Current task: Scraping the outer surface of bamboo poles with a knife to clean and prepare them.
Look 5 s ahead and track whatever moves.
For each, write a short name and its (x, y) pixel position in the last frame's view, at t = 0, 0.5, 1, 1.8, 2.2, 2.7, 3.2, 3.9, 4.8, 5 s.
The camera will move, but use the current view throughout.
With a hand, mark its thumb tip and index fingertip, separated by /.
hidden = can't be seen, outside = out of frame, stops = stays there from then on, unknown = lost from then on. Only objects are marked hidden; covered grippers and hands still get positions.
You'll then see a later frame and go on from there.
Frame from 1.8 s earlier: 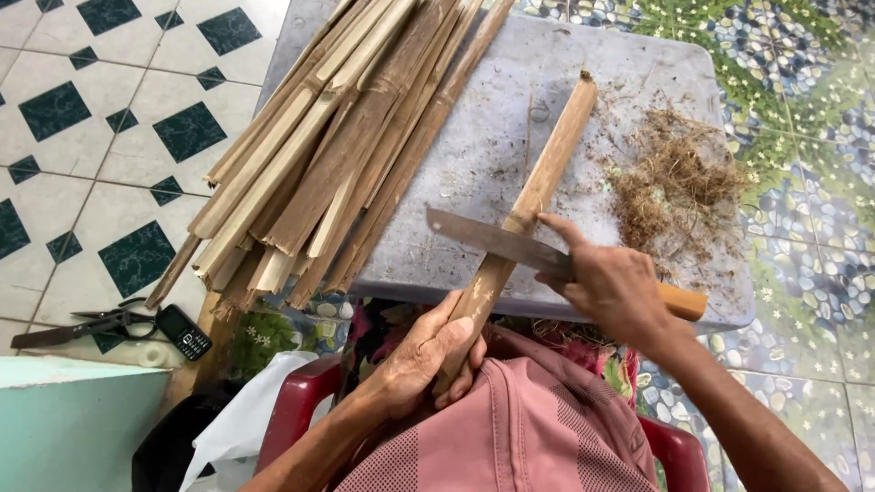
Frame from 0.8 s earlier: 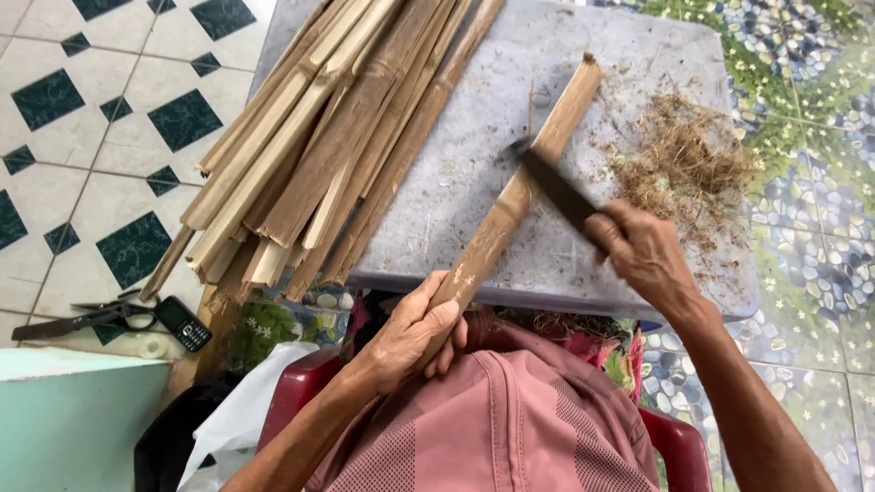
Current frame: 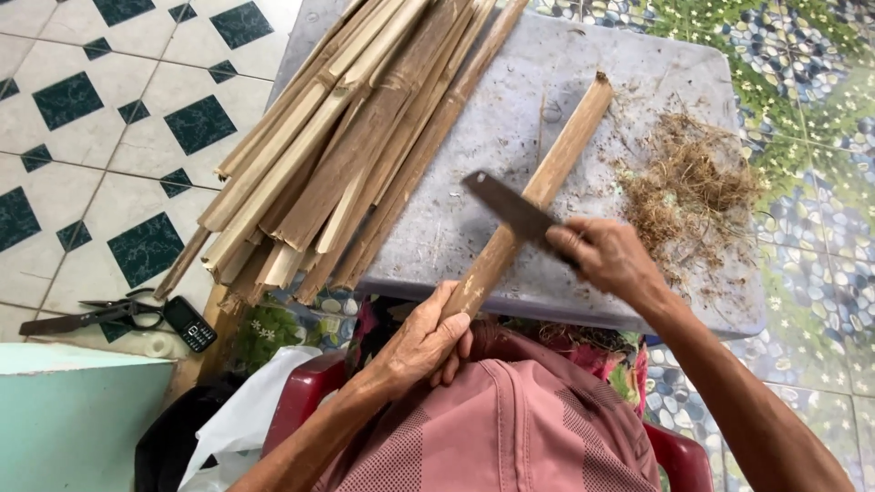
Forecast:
split bamboo strip: (510, 236) (511, 238) (518, 235) (527, 238) (527, 239) (524, 240) (525, 240) (535, 234) (525, 237) (527, 239)
knife with wooden handle: (555, 239) (555, 243) (591, 239) (576, 251) (565, 264) (568, 258) (579, 259) (586, 252) (566, 262) (582, 245)
left hand: (466, 314)/(481, 301) (470, 316)/(485, 303) (471, 333)/(489, 287) (484, 344)/(504, 300) (485, 343)/(502, 310) (482, 343)/(500, 295) (481, 338)/(499, 289) (481, 344)/(494, 288) (485, 321)/(491, 307) (488, 324)/(496, 308)
right hand: (550, 232)/(561, 262) (540, 245)/(560, 271) (587, 236)/(573, 218) (574, 250)/(581, 255) (562, 269)/(566, 264) (565, 256)/(570, 262) (581, 253)/(578, 259) (581, 245)/(587, 260) (556, 262)/(557, 258) (578, 242)/(584, 254)

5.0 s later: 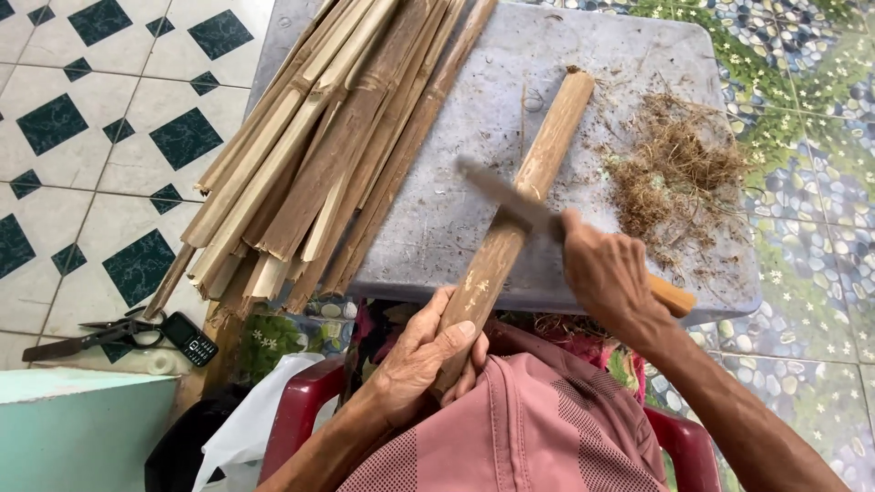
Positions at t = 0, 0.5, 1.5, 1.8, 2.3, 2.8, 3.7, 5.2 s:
knife with wooden handle: (570, 234) (562, 249) (549, 251) (541, 253) (551, 242) (566, 230) (549, 248) (553, 243)
left hand: (475, 321)/(484, 303) (482, 328)/(485, 313) (476, 313)/(491, 302) (467, 312)/(474, 310) (460, 308)/(468, 314) (464, 308)/(470, 311) (466, 311)/(479, 305) (470, 313)/(485, 297)
right hand: (565, 231)/(572, 242) (553, 243)/(560, 255) (548, 247)/(552, 257) (541, 248)/(545, 256) (550, 236)/(557, 257) (561, 221)/(566, 242) (547, 241)/(555, 257) (549, 237)/(556, 251)

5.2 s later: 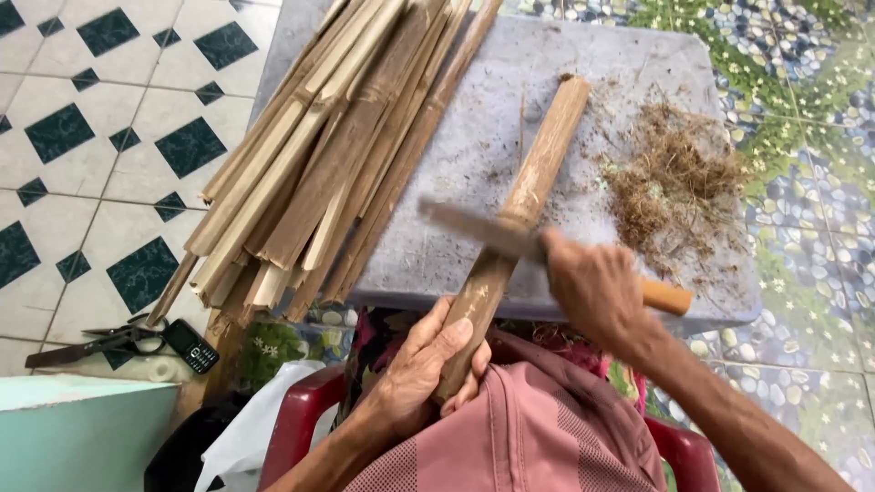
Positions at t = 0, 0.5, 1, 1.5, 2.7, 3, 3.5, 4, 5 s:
split bamboo strip: (509, 241) (506, 240) (507, 231) (491, 204) stops
knife with wooden handle: (552, 251) (561, 249) (582, 229) (588, 187) (586, 201) stops
left hand: (469, 322)/(484, 306) (469, 322)/(478, 318) (464, 314)/(478, 306) (458, 276)/(467, 271) (468, 138)/(463, 149) (470, 137)/(466, 147) stops
right hand: (549, 246)/(555, 260) (560, 242)/(562, 258) (569, 225)/(586, 187) (568, 200)/(582, 165) outside outside (434, 453)/(459, 460) outside outside

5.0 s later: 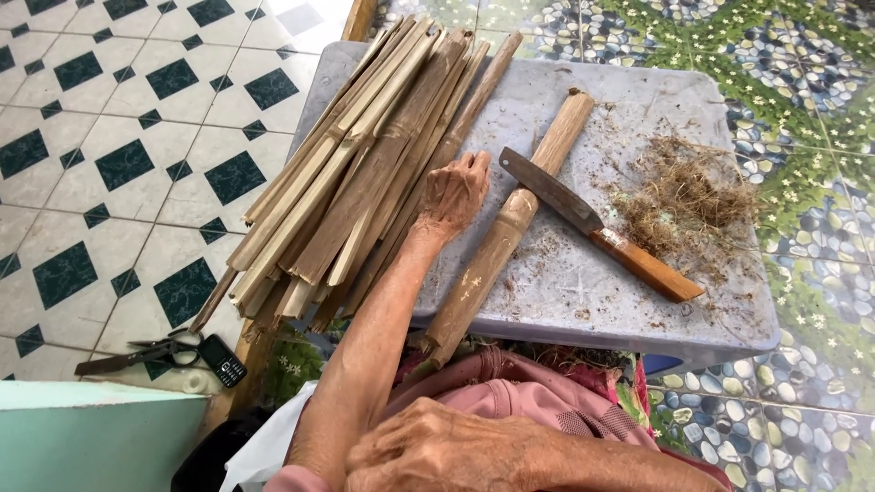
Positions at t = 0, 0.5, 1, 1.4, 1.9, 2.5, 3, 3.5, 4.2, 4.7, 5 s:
split bamboo strip: (507, 228) (507, 228) (507, 230) (491, 216) (463, 210) (442, 212) (493, 258) (499, 283) (500, 282) (489, 277) (487, 277)
knife with wooden handle: (596, 228) (596, 232) (615, 230) (628, 259) (641, 287) (630, 252) (690, 281) (545, 310) (565, 298) (558, 294) (559, 292)
left hand: (486, 167)/(481, 171) (487, 175)/(483, 180) (483, 299)/(466, 255) (472, 291)/(456, 277) (438, 318)/(436, 291) (429, 318)/(424, 292) (460, 353)/(460, 329) (462, 350)/(473, 338) (462, 337)/(469, 344) (443, 320)/(489, 319) (444, 321)/(490, 315)
right hand: (371, 482)/(375, 487) (597, 243)/(612, 223) (620, 249)/(613, 234) (629, 275)/(625, 254) (641, 304)/(630, 286) (632, 264)/(629, 255) (694, 289)/(699, 268) (555, 328)/(548, 294) (570, 316)/(566, 303) (572, 310)/(561, 285) (572, 301)/(561, 277)

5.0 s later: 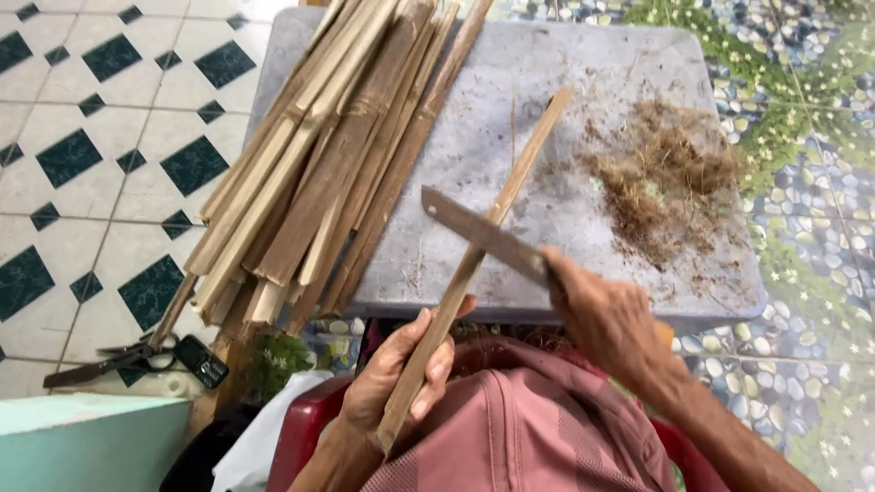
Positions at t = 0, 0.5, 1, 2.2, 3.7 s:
split bamboo strip: (470, 260) (475, 252) (472, 253) (466, 257) (497, 196)
knife with wooden handle: (545, 269) (561, 236) (629, 143) (529, 267) (568, 257)
left hand: (426, 312)/(475, 301) (426, 313)/(474, 301) (420, 312)/(469, 299) (447, 326)/(458, 287) (436, 341)/(444, 287)
right hand: (560, 278)/(548, 254) (572, 246)/(566, 236) (626, 154)/(633, 170) (540, 269)/(545, 271) (577, 263)/(565, 265)

